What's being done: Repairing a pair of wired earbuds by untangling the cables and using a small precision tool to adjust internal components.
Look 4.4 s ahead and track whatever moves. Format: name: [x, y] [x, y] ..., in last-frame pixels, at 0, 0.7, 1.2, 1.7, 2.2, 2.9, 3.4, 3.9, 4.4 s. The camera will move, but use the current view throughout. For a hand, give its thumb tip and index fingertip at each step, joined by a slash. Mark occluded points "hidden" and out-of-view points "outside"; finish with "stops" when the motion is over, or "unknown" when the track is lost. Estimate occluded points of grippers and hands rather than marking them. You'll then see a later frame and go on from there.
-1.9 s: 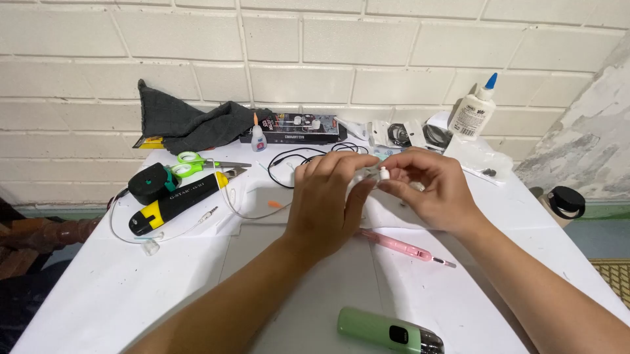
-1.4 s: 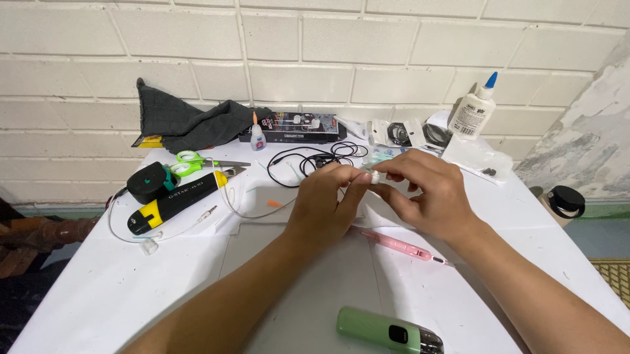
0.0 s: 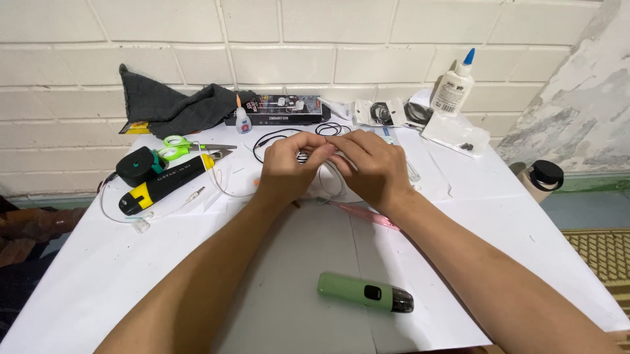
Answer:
white wired earbuds: [320, 162] [292, 152] [297, 154] [315, 155] [319, 164] [320, 166] [325, 166] [329, 164] [331, 165]
left hand: [335, 145]/[330, 142] [262, 124]/[268, 123] [274, 129]/[281, 129] [314, 153]/[319, 146] [316, 158]/[323, 152] [325, 166]/[333, 152] stops
right hand: [328, 149]/[331, 140] [339, 158]/[339, 139] [339, 157]/[339, 141] [317, 159]/[313, 148] [330, 151]/[317, 176] [331, 154]/[297, 167] [338, 154]/[321, 182] [337, 152]/[326, 186] [339, 155]/[347, 183]

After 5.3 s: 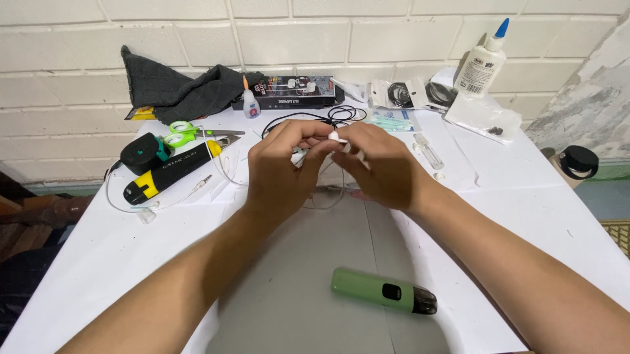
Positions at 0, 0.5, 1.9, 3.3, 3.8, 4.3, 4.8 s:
white wired earbuds: [334, 140] [331, 144] [340, 136] [453, 120] [457, 112] [461, 114] [451, 109]
left hand: [334, 138]/[328, 131] [334, 141]/[332, 135] [335, 141]/[334, 121] [406, 160]/[407, 159] [382, 136]/[392, 122] [436, 187]/[439, 173] [392, 126]/[394, 117]
right hand: [331, 155]/[328, 140] [338, 142]/[343, 143] [345, 140]/[346, 117] [526, 77]/[519, 61] [517, 70]/[514, 60] [511, 67]/[502, 57] [486, 74]/[479, 61]

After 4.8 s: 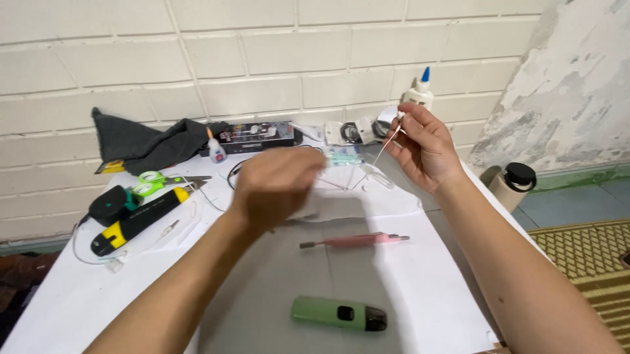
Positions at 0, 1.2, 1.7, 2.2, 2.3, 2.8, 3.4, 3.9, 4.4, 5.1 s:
white wired earbuds: [384, 148] [308, 178] [306, 179] [307, 178] [307, 179] [307, 180] [303, 175] [302, 173] [306, 177] [301, 174]
left hand: [319, 170]/[325, 161] [300, 176]/[302, 168] [300, 175]/[301, 170] [301, 181]/[297, 178] [301, 179]/[296, 176] [296, 176]/[303, 169] [296, 174]/[298, 176] [297, 171]/[295, 174] [302, 177]/[295, 187] [291, 168]/[301, 166]
right hand: [405, 118]/[399, 109] [312, 173]/[311, 167] [310, 175]/[308, 172] [312, 170]/[307, 174] [312, 171]/[307, 176] [314, 172]/[307, 177] [306, 175]/[301, 165] [309, 171]/[306, 167] [309, 175]/[310, 178] [308, 172]/[304, 174]

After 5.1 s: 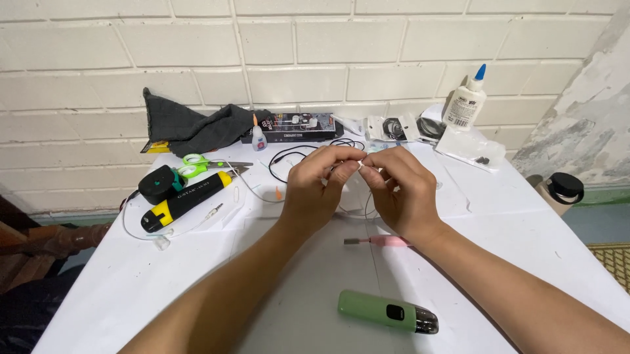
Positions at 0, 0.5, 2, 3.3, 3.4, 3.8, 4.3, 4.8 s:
white wired earbuds: [360, 165] [361, 178] [363, 170] [361, 180] [363, 176] [361, 177] [359, 188] [360, 183]
pink precision tool: [390, 241] [390, 241] [390, 241] [390, 241] [390, 241] [390, 241] [390, 241] [411, 244]
left hand: [353, 157]/[362, 156] [358, 163]/[347, 172] [355, 165]/[359, 165] [352, 167]/[360, 172] [353, 168]/[361, 169] [365, 172]/[370, 161] [344, 159]/[352, 157] [391, 239]/[401, 232]
right hand: [366, 163]/[362, 166] [362, 175]/[357, 172] [373, 162]/[376, 140] [363, 172]/[372, 146] [369, 168]/[378, 142] [366, 170]/[375, 140] [382, 157]/[394, 130] [402, 150]/[403, 141]

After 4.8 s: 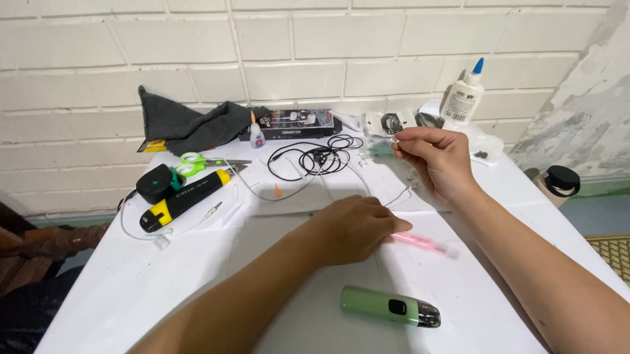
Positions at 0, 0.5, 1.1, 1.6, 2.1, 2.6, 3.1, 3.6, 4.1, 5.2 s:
white wired earbuds: [359, 179] [380, 203] [375, 195] [374, 196] [375, 194] [371, 181] [373, 173] [370, 179] [371, 175] [373, 170]
pink precision tool: [411, 239] [332, 150] [326, 157] [333, 163] [329, 172] [317, 176] [310, 166] [317, 180] [312, 167] [317, 179]
left hand: [391, 234]/[401, 227] [352, 160]/[336, 148] [350, 161]/[341, 153] [356, 169]/[353, 161] [362, 171]/[361, 159] [364, 179]/[369, 168] [374, 182]/[369, 166] [373, 171]/[384, 160] [366, 173]/[365, 167] [364, 171]/[366, 160]
right hand: [401, 145]/[401, 136] [397, 156]/[394, 144] [393, 159]/[387, 149] [384, 168]/[379, 156] [383, 165]/[384, 156] [374, 173]/[370, 167] [379, 165]/[373, 164] [376, 173]/[371, 167] [375, 166]/[369, 165] [382, 164]/[375, 158]

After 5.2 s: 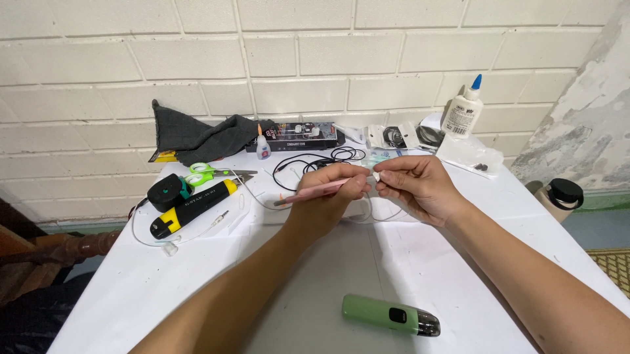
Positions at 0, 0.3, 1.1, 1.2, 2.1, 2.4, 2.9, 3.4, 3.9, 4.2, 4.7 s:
left hand: [366, 182]/[368, 172] [366, 177]/[364, 168] [363, 177]/[354, 172] stops

